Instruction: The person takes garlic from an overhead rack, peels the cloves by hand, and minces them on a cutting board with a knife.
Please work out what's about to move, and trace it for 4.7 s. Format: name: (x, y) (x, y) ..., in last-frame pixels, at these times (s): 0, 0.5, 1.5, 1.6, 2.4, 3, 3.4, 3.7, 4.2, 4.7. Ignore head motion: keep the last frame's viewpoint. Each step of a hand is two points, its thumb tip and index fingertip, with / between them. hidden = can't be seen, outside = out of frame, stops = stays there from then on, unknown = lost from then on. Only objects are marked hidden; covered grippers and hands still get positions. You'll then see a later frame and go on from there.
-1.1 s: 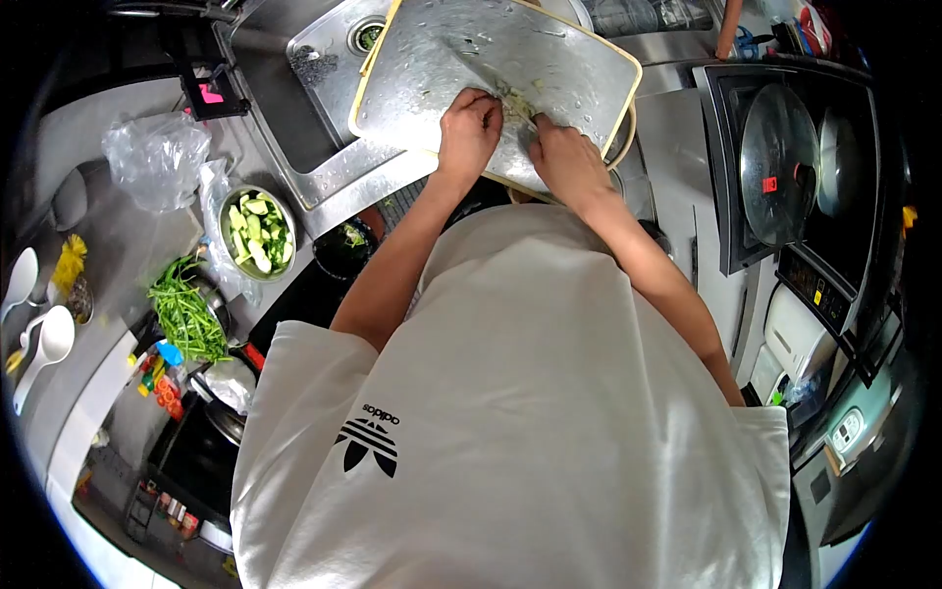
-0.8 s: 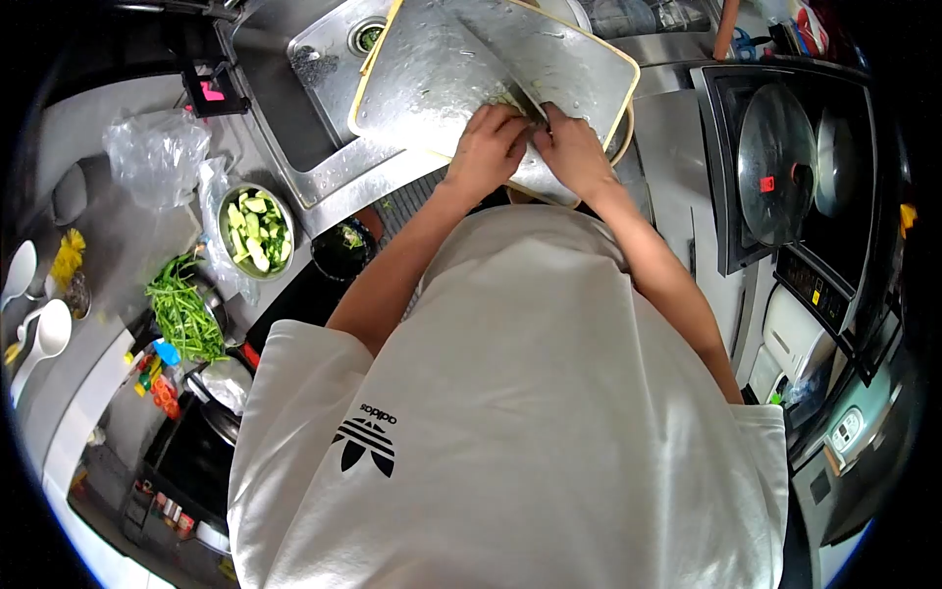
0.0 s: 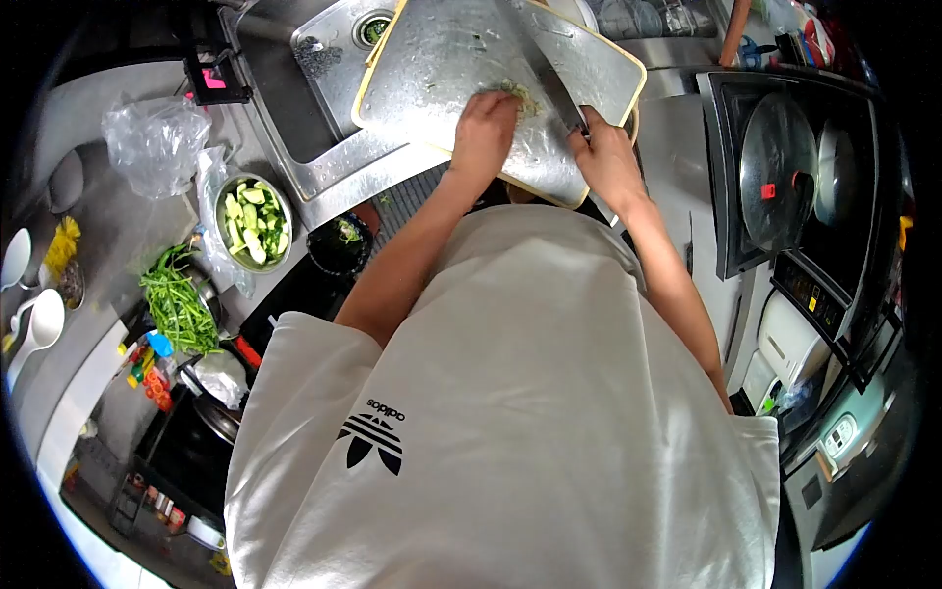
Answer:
kitchen knife: (548, 74) (508, 88) (534, 77) (546, 71) (517, 83) (520, 85) (499, 90) (491, 94) (499, 90) (524, 75)
left hand: (509, 114)/(519, 102) (501, 111)/(505, 103) (516, 110)/(517, 98) (529, 109)/(533, 98) (512, 108)/(515, 100) (515, 111)/(507, 86) (504, 109)/(501, 102) (497, 113)/(497, 107) (498, 118)/(498, 110) (507, 101)/(510, 87)
right hand: (576, 134)/(578, 113) (539, 141)/(546, 133) (564, 131)/(570, 120) (578, 126)/(581, 111) (550, 136)/(555, 125) (557, 130)/(560, 120) (548, 140)/(548, 125) (539, 138)/(541, 128) (547, 141)/(547, 125) (560, 128)/(563, 118)

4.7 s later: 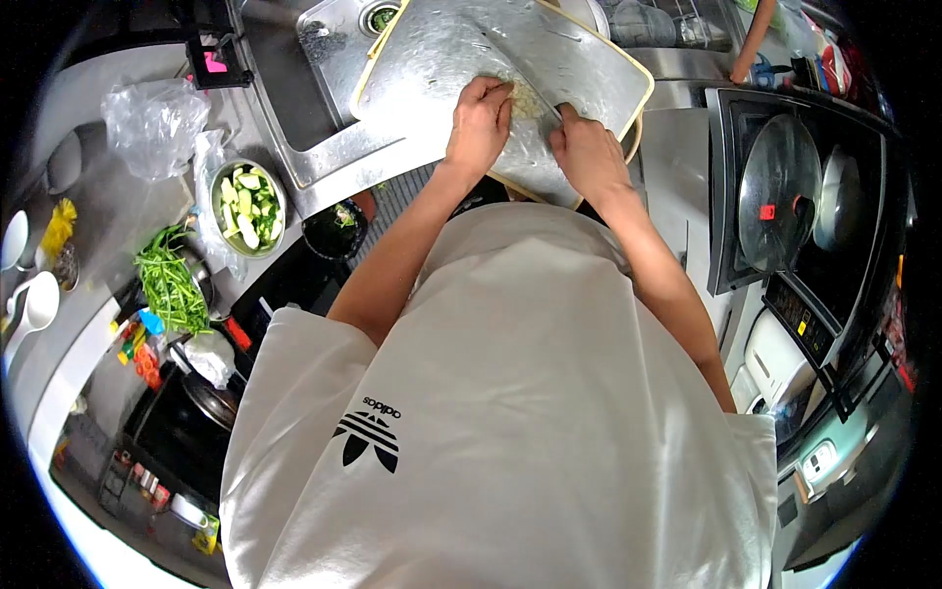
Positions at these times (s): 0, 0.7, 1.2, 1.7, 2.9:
kitchen knife: (527, 78) (503, 86) (493, 91) (510, 82) (578, 108)
left hand: (507, 102)/(512, 89) (503, 114)/(508, 105) (499, 119)/(498, 112) (502, 106)/(503, 97) (503, 100)/(490, 55)
right hand: (559, 134)/(563, 124) (545, 138)/(550, 131) (541, 145)/(543, 133) (552, 137)/(556, 126) (585, 162)/(578, 158)

